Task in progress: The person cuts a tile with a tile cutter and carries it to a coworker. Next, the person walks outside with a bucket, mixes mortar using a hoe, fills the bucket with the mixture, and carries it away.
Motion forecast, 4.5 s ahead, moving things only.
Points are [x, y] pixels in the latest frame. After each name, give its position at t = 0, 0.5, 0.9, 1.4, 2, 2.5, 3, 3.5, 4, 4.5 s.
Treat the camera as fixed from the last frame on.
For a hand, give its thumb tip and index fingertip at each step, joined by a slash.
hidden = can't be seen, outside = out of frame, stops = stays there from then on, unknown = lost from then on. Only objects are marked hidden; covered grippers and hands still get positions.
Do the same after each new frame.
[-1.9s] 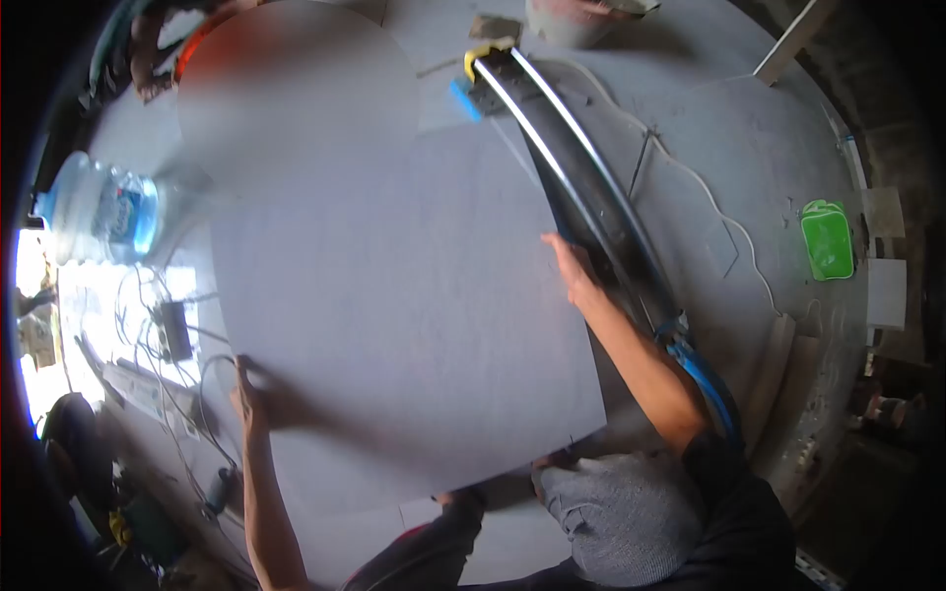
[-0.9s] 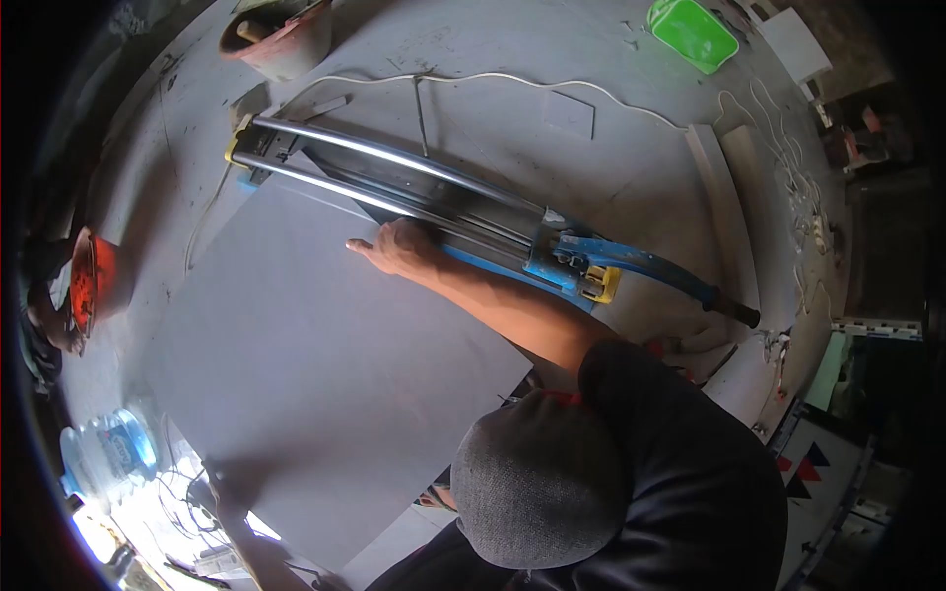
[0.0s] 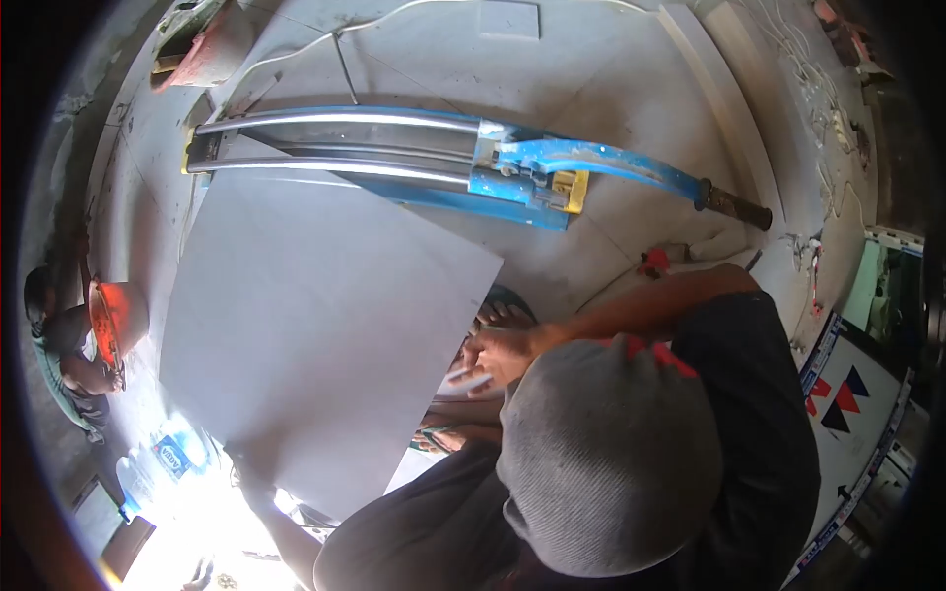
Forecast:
large grey square tile: [318, 318] [326, 300] [314, 281] [349, 301] [350, 280] [330, 281] [327, 272] [333, 271] [335, 263] [385, 268]
blue sliding handle of the tile cutter: [628, 165] [628, 165] [628, 165] [602, 151] [381, 105] [416, 122] stops
left hand: [235, 444]/[258, 427] [262, 456]/[290, 436] [270, 437]/[304, 413] [280, 434]/[318, 412] [304, 437]/[321, 419] [329, 424]/[334, 423] [324, 421]/[339, 415] [329, 422]/[335, 418] [325, 422]/[338, 411] [326, 419]/[351, 405]
right hand: [463, 370]/[437, 372] [488, 305]/[476, 302] [500, 277]/[506, 278] [660, 188]/[675, 169] [396, 130]/[446, 124] [417, 106]/[424, 105] [431, 117]/[422, 114] [427, 119]/[421, 116] [429, 123]/[425, 118] [547, 146]/[521, 128]

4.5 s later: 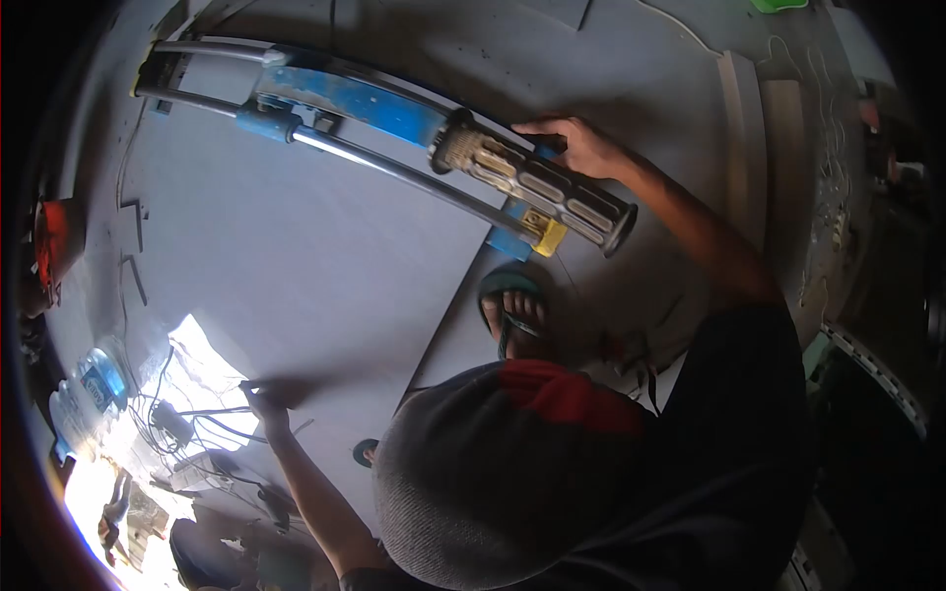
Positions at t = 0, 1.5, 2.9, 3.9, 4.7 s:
large grey square tile: [318, 251] [326, 246] [246, 239] [210, 244] [215, 230]
left hand: [240, 383]/[266, 372] [247, 378]/[264, 368] [234, 383]/[251, 375] [239, 389]/[253, 388] [237, 382]/[252, 380]
right hand: [539, 164]/[516, 133] [535, 144]/[524, 131] [536, 142]/[523, 127] [517, 128]/[511, 141] [531, 147]/[493, 117]

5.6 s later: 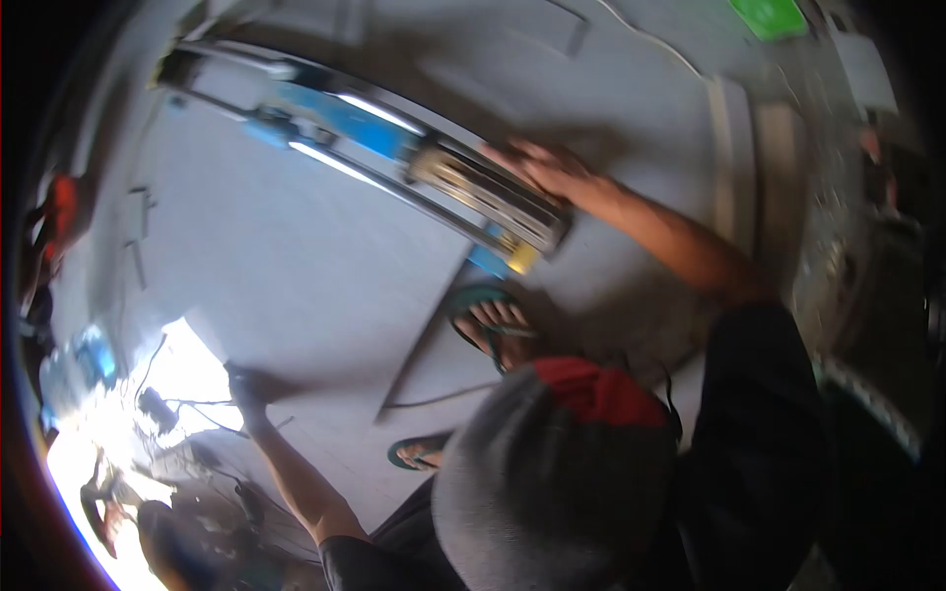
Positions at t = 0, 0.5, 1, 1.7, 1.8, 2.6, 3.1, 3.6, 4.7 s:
large grey square tile: [318, 244] [246, 253] [248, 253] [258, 291] stops
blue sliding handle of the tile cutter: [377, 136] [377, 136] [377, 136] [365, 131] [396, 152] [586, 248] [582, 268] [582, 280] [180, 53]
right hand: [520, 172]/[491, 147] [514, 177]/[485, 148] [515, 172]/[483, 144] [414, 169]/[475, 215] [456, 198]/[521, 246] [667, 329]/[669, 333] [670, 338]/[675, 334] [668, 345]/[675, 338] [170, 70]/[208, 82]

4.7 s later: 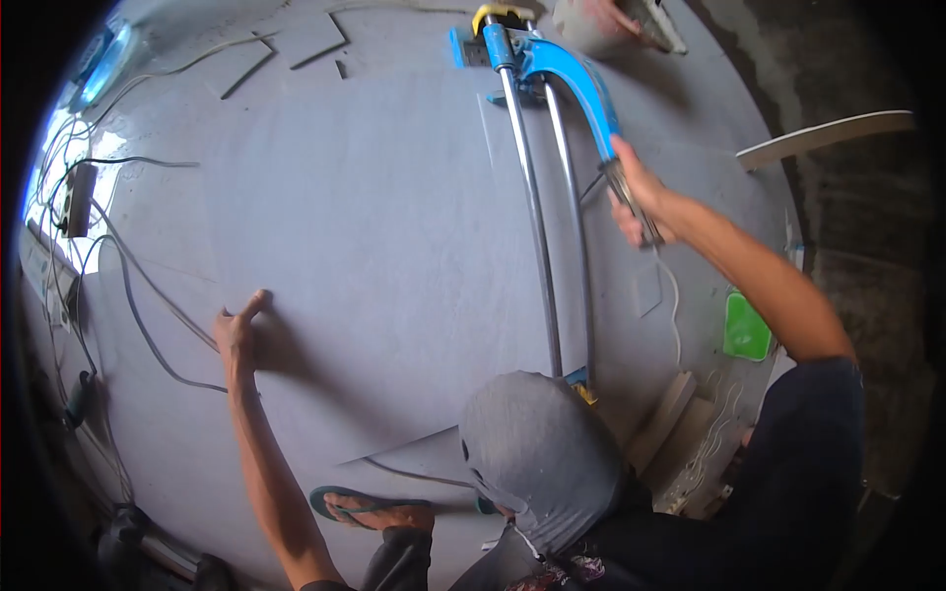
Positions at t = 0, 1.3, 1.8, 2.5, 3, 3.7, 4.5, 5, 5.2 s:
large grey square tile: [406, 266] [406, 266] [406, 266] [364, 272] [194, 527] hidden hidden hidden hidden
blue sliding handle of the tile cutter: [588, 92] [619, 180] [610, 395] [605, 417] stops
left hand: [259, 292]/[247, 307] [261, 298]/[252, 302] [266, 295]/[263, 310] [206, 309]/[217, 315] unknown
right hand: [617, 132]/[621, 195] [662, 242]/[661, 319] [569, 462]/[564, 458] [476, 411]/[472, 404] [437, 528]/[409, 514] unknown

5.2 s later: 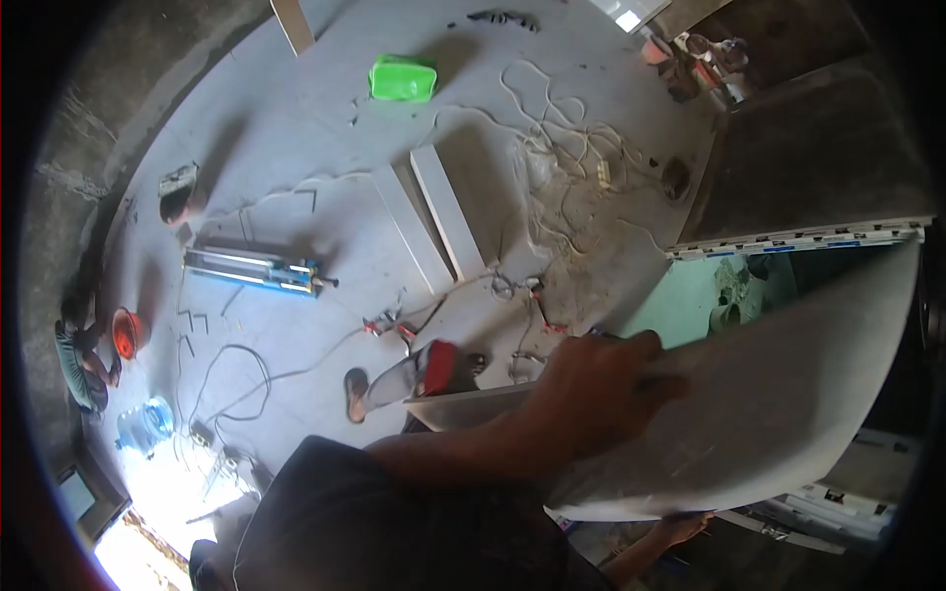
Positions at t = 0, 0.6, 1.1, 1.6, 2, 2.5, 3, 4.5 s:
large grey square tile: [724, 414] [790, 235] [786, 121] [774, 81] [761, 58] [765, 53] [759, 49] [737, 35]
left hand: [674, 383]/[642, 354] [761, 175]/[742, 165] [752, 71]/[741, 70] [775, 46]/[762, 44] [777, 46]/[766, 42] [779, 46]/[770, 41] [771, 42]/[763, 39] [753, 26]/[750, 23]
right hand: [690, 497]/[711, 499] [773, 393]/[764, 386] [800, 225]/[790, 226] [807, 123]/[799, 128] [789, 89]/[782, 93] [785, 82]/[779, 84] [780, 65]/[776, 67] [738, 54]/[732, 58]

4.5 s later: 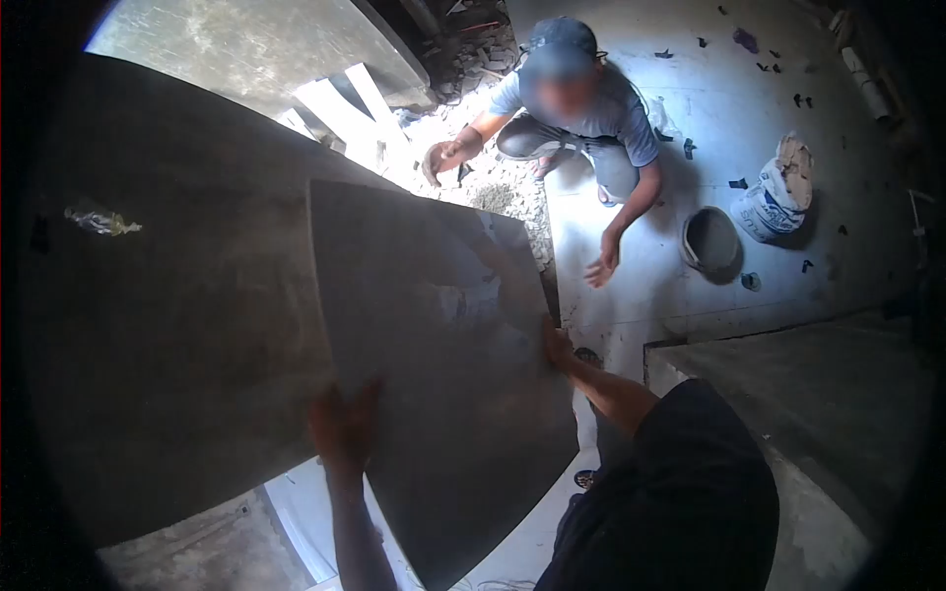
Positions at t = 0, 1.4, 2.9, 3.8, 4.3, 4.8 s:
large grey square tile: [443, 362] [474, 239] hidden hidden hidden hidden
beige mortar bucket with wire handle: [711, 242] [711, 242] [583, 364] outside outside outside
left hand: [371, 384]/[349, 382] [414, 228]/[402, 206] outside outside outside outside
right hand: [544, 313]/[546, 333] [663, 268]/[676, 263] [598, 365]/[609, 367] outside outside outside

